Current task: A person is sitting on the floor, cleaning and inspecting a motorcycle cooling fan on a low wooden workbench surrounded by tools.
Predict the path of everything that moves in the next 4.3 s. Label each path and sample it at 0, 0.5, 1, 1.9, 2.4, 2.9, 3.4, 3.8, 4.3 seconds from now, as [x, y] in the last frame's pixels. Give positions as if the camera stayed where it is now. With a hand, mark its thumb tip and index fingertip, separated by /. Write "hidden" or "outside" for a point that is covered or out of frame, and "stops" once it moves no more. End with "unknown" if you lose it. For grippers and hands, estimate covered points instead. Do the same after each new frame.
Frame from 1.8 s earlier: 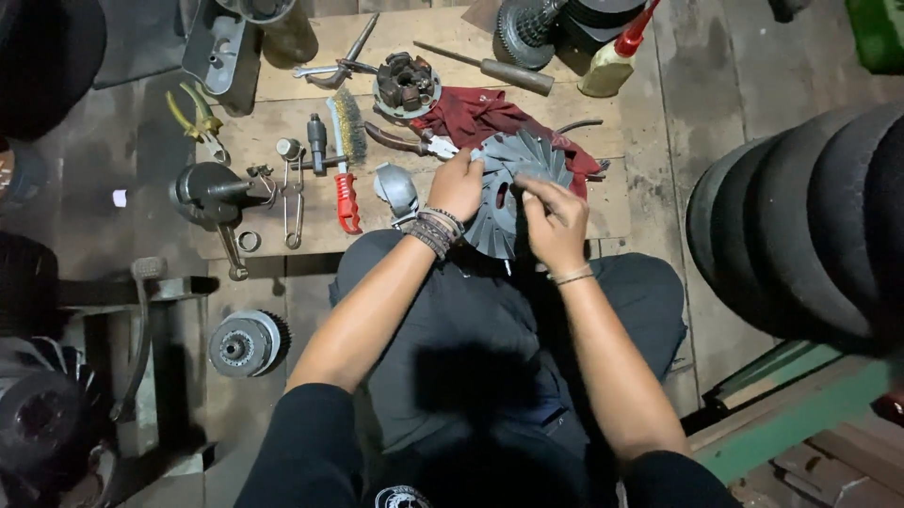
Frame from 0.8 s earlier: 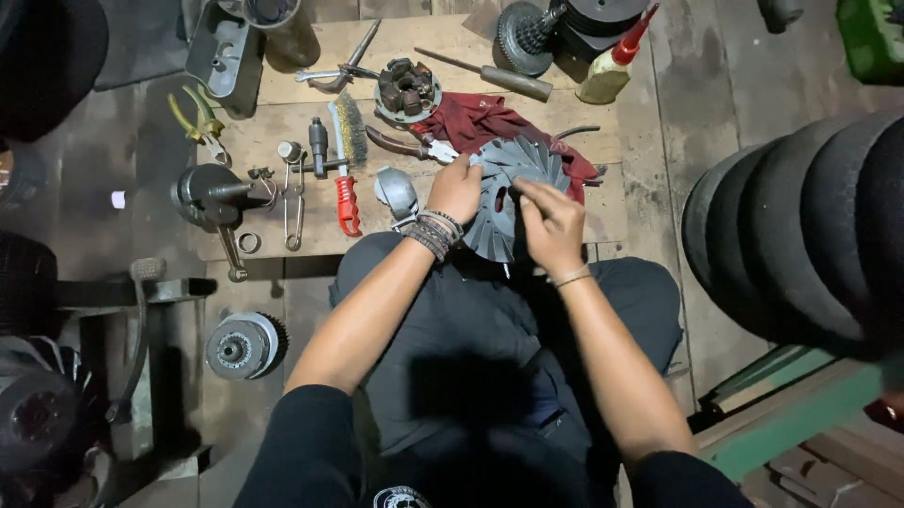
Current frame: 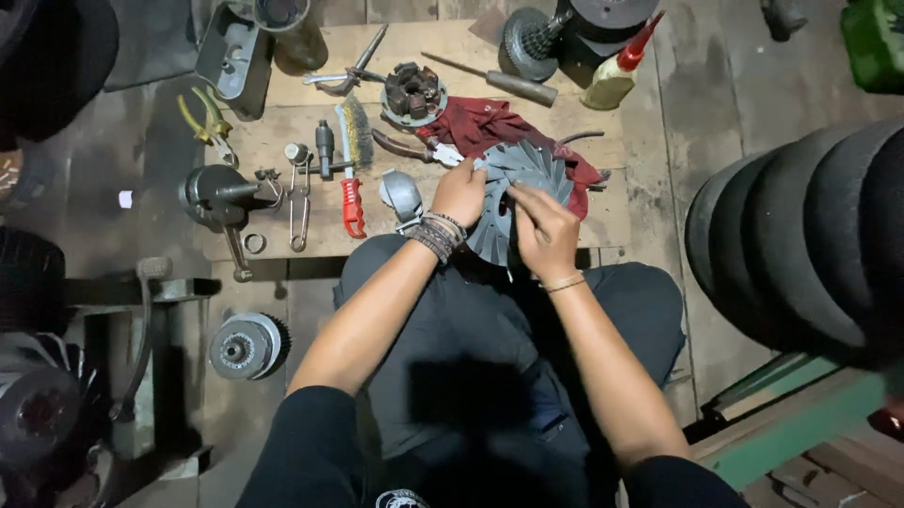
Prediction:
small folded piece of sandpaper: [517, 196] [515, 159] [520, 200] [508, 193] [525, 183] [502, 190] [520, 194] [548, 164] [515, 202]
right hand: [520, 204]/[506, 194] [512, 169]/[506, 166] [527, 206]/[511, 195] [512, 206]/[501, 195] [527, 187]/[515, 189] [507, 200]/[500, 189] [526, 198]/[512, 196] [533, 168]/[518, 169] [519, 206]/[508, 192]

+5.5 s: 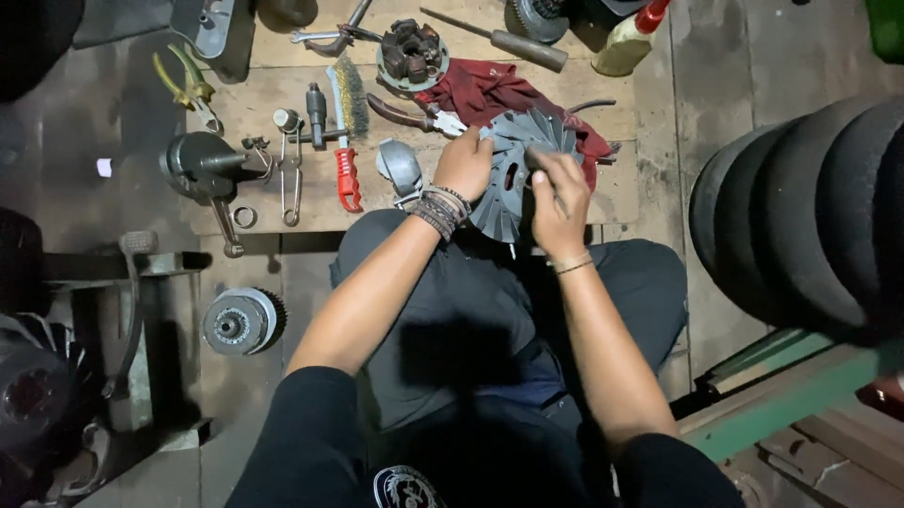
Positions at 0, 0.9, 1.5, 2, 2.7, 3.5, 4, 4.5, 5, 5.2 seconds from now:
small folded piece of sandpaper: [538, 167] [582, 173] [568, 189] [571, 147] [537, 167] [546, 149] [544, 174] [538, 146] [534, 176] [549, 163]
left hand: [493, 136]/[478, 128] [507, 143]/[513, 141] [498, 140]/[500, 131] [501, 138]/[498, 124] [488, 131]/[484, 125] [488, 134]/[488, 136] [493, 136]/[484, 129] stops
right hand: [538, 171]/[529, 150] [563, 167]/[559, 169] [556, 185]/[547, 172] [550, 147]/[547, 146] [539, 173]/[531, 159] [533, 149]/[537, 153] [541, 174]/[534, 163] [528, 156]/[533, 154] [534, 182]/[531, 168] [537, 165]/[536, 159]

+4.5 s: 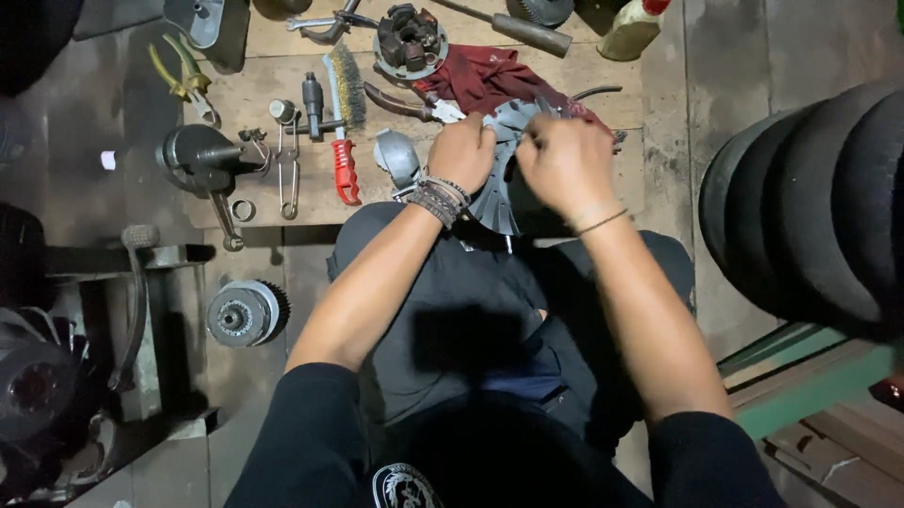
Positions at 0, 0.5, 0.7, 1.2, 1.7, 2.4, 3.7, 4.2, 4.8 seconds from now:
small folded piece of sandpaper: [534, 137] [529, 168] [544, 155] [533, 156] [522, 158] [524, 167] hidden [547, 148] [535, 177]
right hand: [524, 147]/[530, 144] [529, 174]/[527, 159] [532, 156]/[532, 151] [513, 168]/[518, 160] [522, 163]/[530, 163] [523, 173]/[523, 163] [514, 162]/[515, 161] [532, 151]/[537, 147] [529, 180]/[526, 163]

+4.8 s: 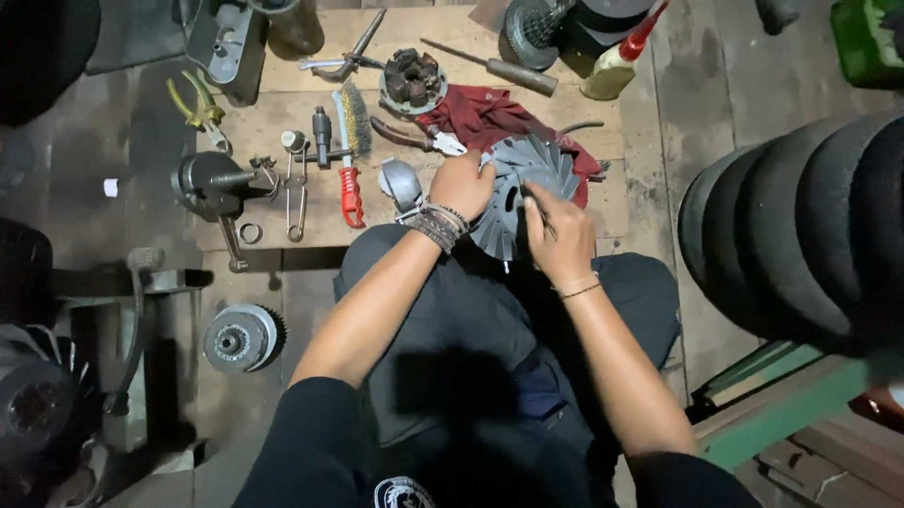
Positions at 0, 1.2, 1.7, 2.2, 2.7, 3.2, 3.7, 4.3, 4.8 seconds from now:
small folded piece of sandpaper: [533, 200] [542, 194] [557, 166] [536, 182] [552, 184] [537, 184] [555, 187] [528, 194] [542, 178]
right hand: [528, 203]/[525, 188] [538, 194]/[530, 180] [537, 171]/[535, 167] [534, 183]/[522, 175] [538, 185]/[528, 178] [535, 186]/[522, 174] [539, 186]/[529, 181] [527, 200]/[518, 179] [529, 179]/[526, 174]

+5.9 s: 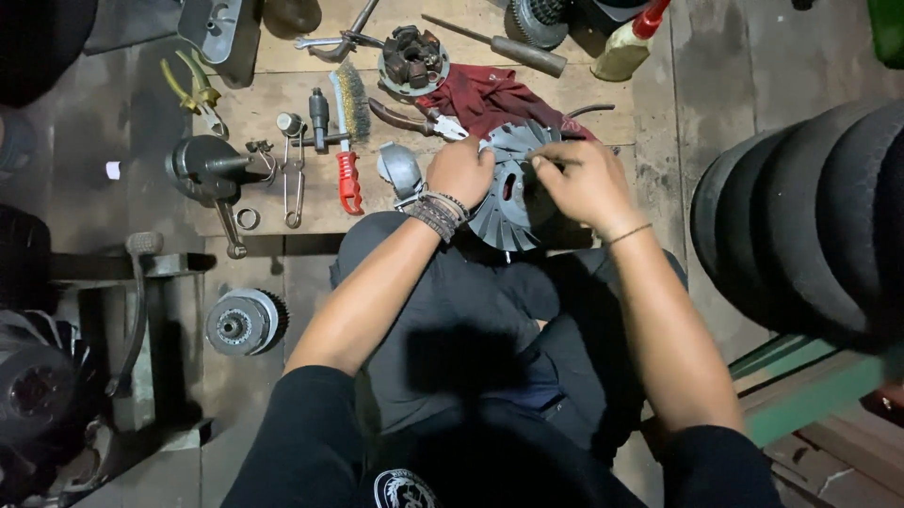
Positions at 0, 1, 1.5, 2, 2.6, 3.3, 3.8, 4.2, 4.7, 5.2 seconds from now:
small folded piece of sandpaper: [551, 161] [534, 173] [526, 179] [519, 158] [539, 175] [529, 184] [539, 166] [535, 168] [543, 199] [567, 217]
right hand: [535, 163]/[533, 158] [512, 175]/[515, 178] [527, 185]/[521, 168] [513, 167]/[518, 165] [530, 177]/[521, 170] [529, 191]/[521, 171] [530, 171]/[525, 166] [529, 169]/[521, 163] [538, 194]/[533, 179] [559, 205]/[551, 193]

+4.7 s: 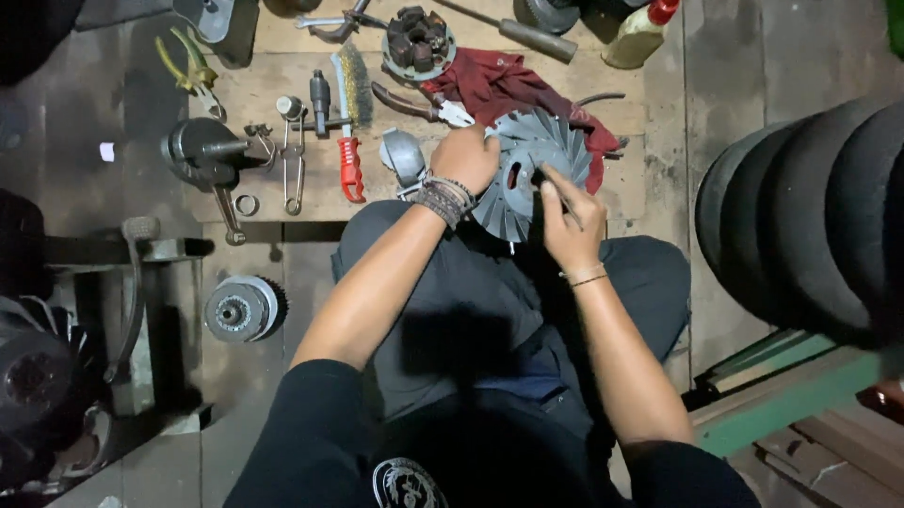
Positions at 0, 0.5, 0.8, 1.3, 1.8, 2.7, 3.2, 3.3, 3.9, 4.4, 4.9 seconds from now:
grey finned cooling fan: [530, 175] [528, 176] [526, 176] [522, 179] [518, 181] [522, 174] [526, 177] [525, 177] [527, 176] [544, 144] [545, 132]
small folded piece of sandpaper: [552, 189] [576, 208] [569, 193] [563, 150] [515, 125] [515, 142] [593, 218] [581, 235] [584, 225] [619, 131] [609, 96]
left hand: [492, 139]/[485, 145] [484, 138]/[479, 142] [480, 138]/[477, 140] [485, 135]/[475, 139] [486, 140]/[478, 139] [486, 142]/[473, 141] [498, 138]/[484, 120] [497, 139]/[484, 119] [489, 150]/[482, 142] [493, 154]/[491, 149] [499, 171]/[507, 156]
right hand: [547, 184]/[543, 168] [569, 195]/[561, 182] [563, 185]/[558, 168] [550, 147]/[544, 131] [519, 128]/[509, 125] [523, 147]/[508, 140] [600, 222]/[599, 205] [576, 236]/[588, 217] [573, 214]/[604, 203] [609, 123]/[627, 101] [597, 94]/[604, 71]

